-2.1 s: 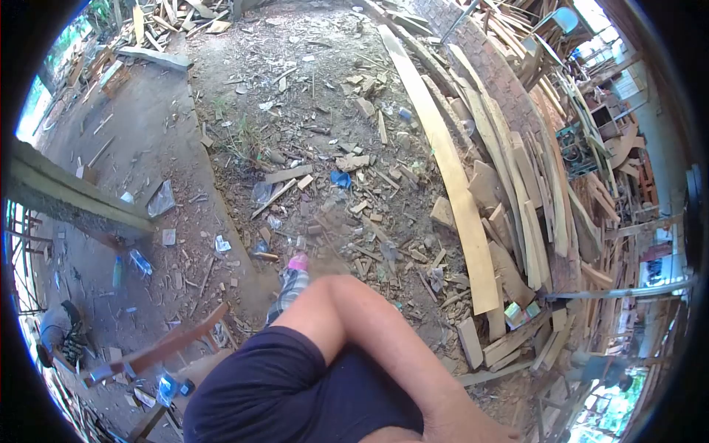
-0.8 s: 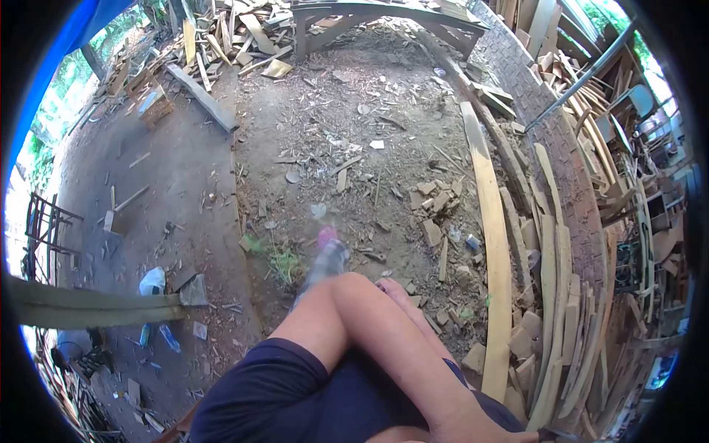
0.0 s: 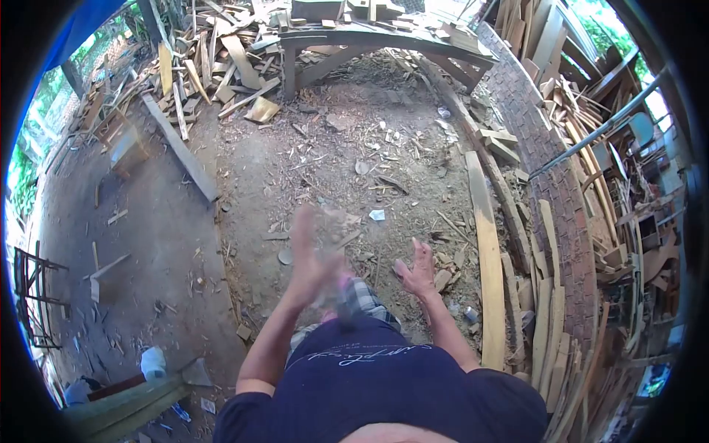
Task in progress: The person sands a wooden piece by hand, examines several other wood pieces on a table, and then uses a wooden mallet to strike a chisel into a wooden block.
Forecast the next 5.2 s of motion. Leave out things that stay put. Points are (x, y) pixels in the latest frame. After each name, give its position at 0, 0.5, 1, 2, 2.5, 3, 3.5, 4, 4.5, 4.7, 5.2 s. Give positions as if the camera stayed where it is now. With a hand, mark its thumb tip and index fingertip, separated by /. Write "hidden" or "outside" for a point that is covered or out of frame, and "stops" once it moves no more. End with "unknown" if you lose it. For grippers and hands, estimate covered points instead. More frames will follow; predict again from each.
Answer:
long blade with white-wrapped handle: hidden hidden (364, 25) (364, 25) (364, 25) (364, 25) (362, 25) (373, 30) (432, 29) (442, 28) (425, 34)
left hand: (346, 258)/(313, 209) (298, 111)/(278, 110) (287, 111)/(276, 118) (345, 50)/(340, 54) (367, 36)/(364, 39) (370, 32)/(364, 34) (370, 28)/(363, 28) (379, 32)/(378, 33) (436, 32)/(435, 33) (446, 34)/(446, 35) (430, 39)/(429, 39)
right hand: (397, 265)/(413, 241) (365, 165)/(376, 151) (336, 141)/(336, 137) (370, 70)/(374, 76) (385, 67)/(387, 73) (401, 67)/(403, 72) (411, 36)/(412, 39) (422, 35)/(423, 38) (448, 33)/(447, 36) (450, 33)/(449, 36) (464, 55)/(463, 57)

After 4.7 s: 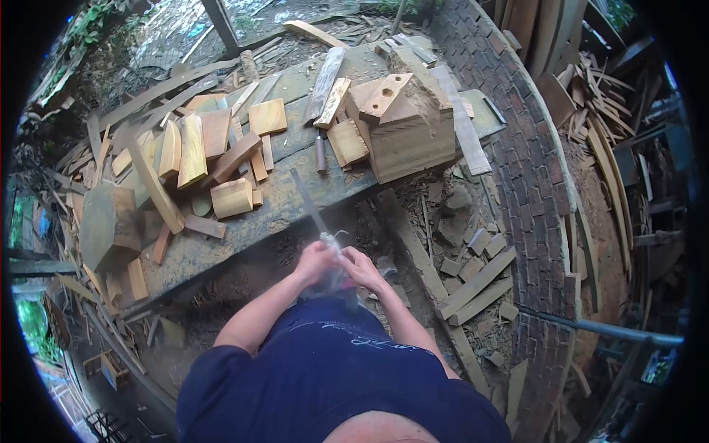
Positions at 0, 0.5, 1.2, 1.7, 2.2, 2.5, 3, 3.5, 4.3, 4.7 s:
long blade with white-wrapped handle: (318, 219) (297, 185) (279, 177) stops
carving knife with brown handle: (320, 152) (320, 152) (318, 148) (293, 161) (306, 171) (303, 160) (305, 154) stops
round sandpaper disc: (202, 204) (202, 204) (202, 204) (202, 204) (202, 204) (202, 204) (202, 204) (201, 203) (270, 177) (301, 165)
left hand: (332, 246)/(332, 248) (310, 207)/(309, 208) (326, 161)/(312, 160) (300, 171)/(289, 176) (317, 180)/(306, 189) (316, 171)/(303, 175) (214, 199)/(208, 207) (201, 205)/(193, 214) (274, 177)/(269, 177) (189, 180)/(194, 190)
right hand: (340, 257)/(340, 256) (396, 273)/(396, 273) (391, 158)/(397, 149) (365, 99)/(388, 74) (368, 101)/(376, 73) (370, 101)/(376, 74) (370, 98)/(373, 73) (371, 96)/(373, 76) (283, 180)/(264, 167) (303, 170)/(295, 165)

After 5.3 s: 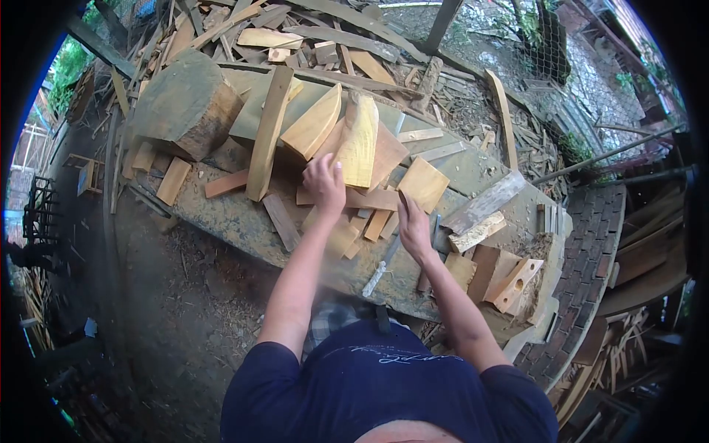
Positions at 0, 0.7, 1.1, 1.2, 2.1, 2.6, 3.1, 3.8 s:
round sandpaper disc: (402, 202) (361, 142) (361, 113) (364, 163) (364, 156) (363, 169) (363, 166) (357, 103)
curved yellow wood piece: (358, 141) (359, 125) (358, 139) (359, 131) (358, 128) (359, 132) (359, 131) (359, 151)
left hand: (338, 165)/(325, 154) (340, 157)/(335, 144) stops
right hand: (401, 207)/(402, 192) (356, 153)/(355, 134) (357, 132)/(355, 113) (359, 167)/(355, 148) (358, 163)/(356, 142) (357, 175)/(354, 156) (357, 174)/(355, 153) (355, 120)/(354, 103)

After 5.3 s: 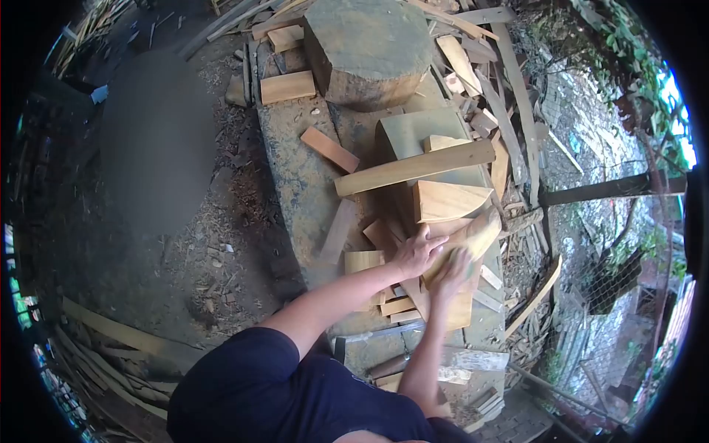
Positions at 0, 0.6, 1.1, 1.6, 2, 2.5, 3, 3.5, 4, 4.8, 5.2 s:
round sandpaper disc: (458, 264) (433, 289) (341, 387) (300, 371) (275, 294) (269, 241) (296, 212) (307, 216) (308, 207) (298, 174) (312, 155)
flat rectangular wood block: (287, 86) (287, 86) (287, 86) (287, 86) (287, 86) (297, 87) (292, 101) (333, 117) (339, 70) (359, 39) (353, 53)
left hand: (440, 249)/(447, 237) (438, 250)/(444, 239) (260, 284)/(260, 281) (219, 260)/(220, 255) (255, 152)/(255, 133) (283, 101)/(289, 71) (281, 79)/(294, 104) (312, 112)/(326, 111) (319, 54)/(323, 74) (342, 47)/(348, 32) (319, 64)/(328, 37)
right hand: (454, 256)/(467, 244) (425, 294)/(434, 280) (338, 389)/(342, 383) (296, 369)/(301, 366) (272, 293)/(278, 293) (263, 242)/(271, 242) (292, 211)/(298, 214) (305, 216)/(310, 217) (304, 205)/(309, 207) (294, 172)/(302, 177) (310, 152)/(318, 157)

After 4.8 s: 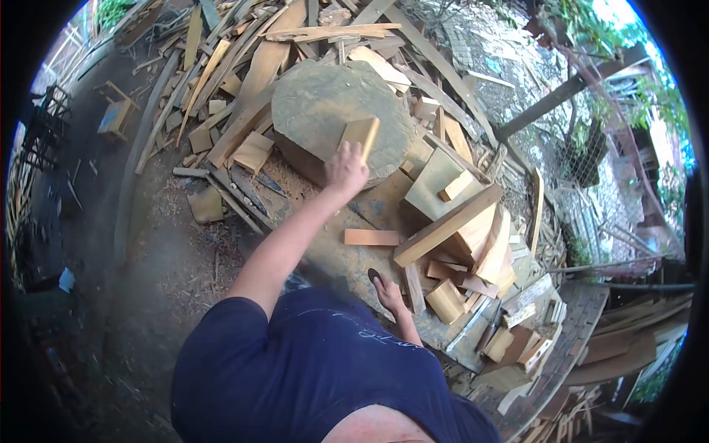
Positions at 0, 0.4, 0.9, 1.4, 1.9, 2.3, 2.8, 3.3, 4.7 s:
round sandpaper disc: (374, 277) (383, 262) (394, 180) (383, 154) (382, 180) (390, 174) (390, 194) (392, 238) (363, 256)
flat rectangular wood block: (358, 141) (359, 157) (373, 149) (375, 144) (376, 142) (377, 142) (375, 146) stops
notched wood block: (253, 152) (253, 152) (253, 152) (253, 152) (253, 152) (253, 152) (253, 152) (253, 152) (300, 119)
left hand: (360, 165)/(355, 146) (347, 190)/(339, 159) (360, 153)/(357, 135) (359, 148)/(358, 130) (356, 146)/(356, 130) (356, 149)/(355, 131) (354, 150)/(353, 131) (269, 161)/(256, 145) (276, 108)/(299, 105)
right hand: (375, 279)/(376, 276) (385, 262)/(385, 258) (389, 183)/(395, 168) (376, 155)/(379, 138) (373, 168)/(374, 150) (375, 166)/(375, 148) (370, 193)/(369, 173) (372, 230)/(374, 222) (357, 249)/(358, 242)

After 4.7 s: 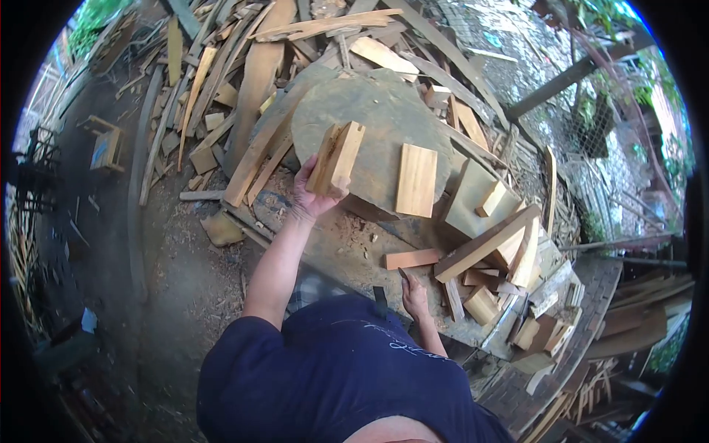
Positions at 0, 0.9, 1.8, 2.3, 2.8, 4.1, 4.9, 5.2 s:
round sandpaper disc: (403, 275) (417, 265) (423, 265) stops
notched wood block: (336, 159) (400, 197) (424, 276) (394, 268) (396, 275) (385, 326) (380, 362) (402, 358)
rounded wood block: (482, 305) (482, 305) (482, 305) (482, 305) (486, 305) (499, 352) (422, 370) (424, 346)
left hand: (309, 155)/(337, 150) (392, 200)/(405, 185) (437, 281)/(430, 252) (404, 265)/(405, 270) (408, 275)/(407, 281) (391, 331)/(402, 327) (383, 367)/(392, 356) (409, 362)/(399, 339)
right hand: (405, 280)/(403, 272) (426, 262)/(430, 258) (443, 289)/(433, 289) (475, 314)/(469, 318) (488, 307)/(482, 306) (498, 338)/(497, 337) (424, 371)/(426, 348) (419, 355)/(418, 335)

